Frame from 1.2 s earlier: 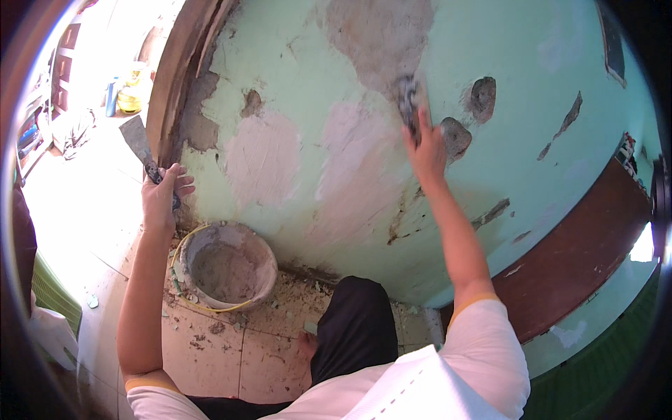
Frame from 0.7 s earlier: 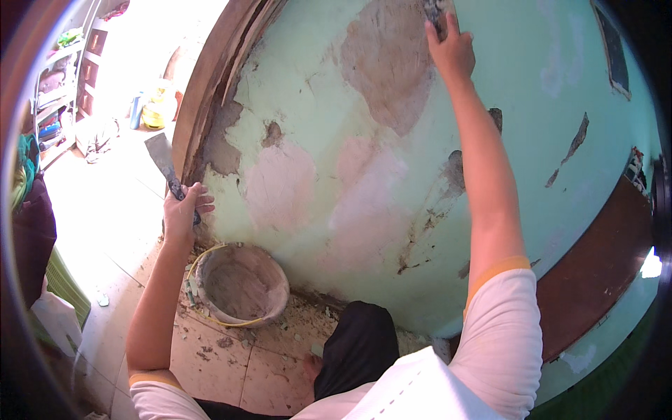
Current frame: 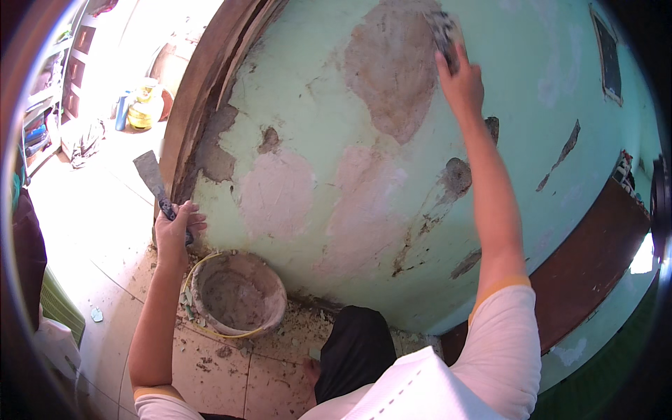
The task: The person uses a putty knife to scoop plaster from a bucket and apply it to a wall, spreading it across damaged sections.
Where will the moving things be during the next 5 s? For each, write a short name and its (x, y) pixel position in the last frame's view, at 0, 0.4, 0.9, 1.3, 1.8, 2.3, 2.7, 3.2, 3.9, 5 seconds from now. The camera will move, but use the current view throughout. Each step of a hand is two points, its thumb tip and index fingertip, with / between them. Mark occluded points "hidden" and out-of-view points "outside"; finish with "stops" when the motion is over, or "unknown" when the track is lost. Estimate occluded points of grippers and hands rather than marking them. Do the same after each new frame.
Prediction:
plaster-covered trowel: (444, 37) (438, 38) (451, 36) (437, 134) (430, 118) (451, 52) (438, 156) (442, 55) (410, 10) (384, 62)
left hand: (189, 203)/(185, 209) (189, 202)/(184, 209) (189, 200)/(185, 207) (185, 198)/(181, 206) (191, 198)/(188, 203) (190, 197)/(186, 205) (186, 199)/(184, 206) (193, 196)/(189, 201) (189, 189)/(191, 194) (189, 189)/(184, 200)
right hand: (437, 58)/(458, 46) (436, 59)/(451, 46) (440, 54)/(458, 44) (430, 160)/(450, 140) (421, 145)/(441, 126) (442, 61)/(462, 53) (430, 172)/(448, 153) (434, 79)/(454, 65) (396, 10)/(420, 1) (375, 94)/(404, 65)

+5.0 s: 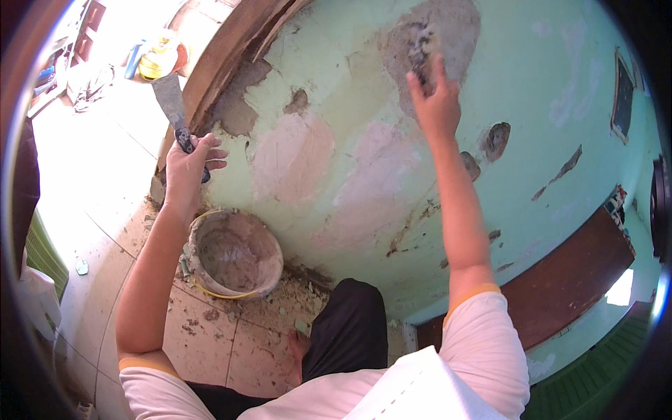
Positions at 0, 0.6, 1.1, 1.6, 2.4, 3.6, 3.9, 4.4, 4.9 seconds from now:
plaster-covered trowel: (422, 51) (413, 72) (414, 49) (413, 41) (431, 55) (440, 68) (419, 111) (420, 60) (437, 111)
right hand: (409, 78)/(439, 58) (403, 96)/(425, 80) (401, 71)/(425, 57) (405, 65)/(426, 51) (417, 73)/(439, 62) (426, 91)/(450, 76) (407, 135)/(426, 118) (406, 81)/(429, 64) (423, 136)/(444, 118)

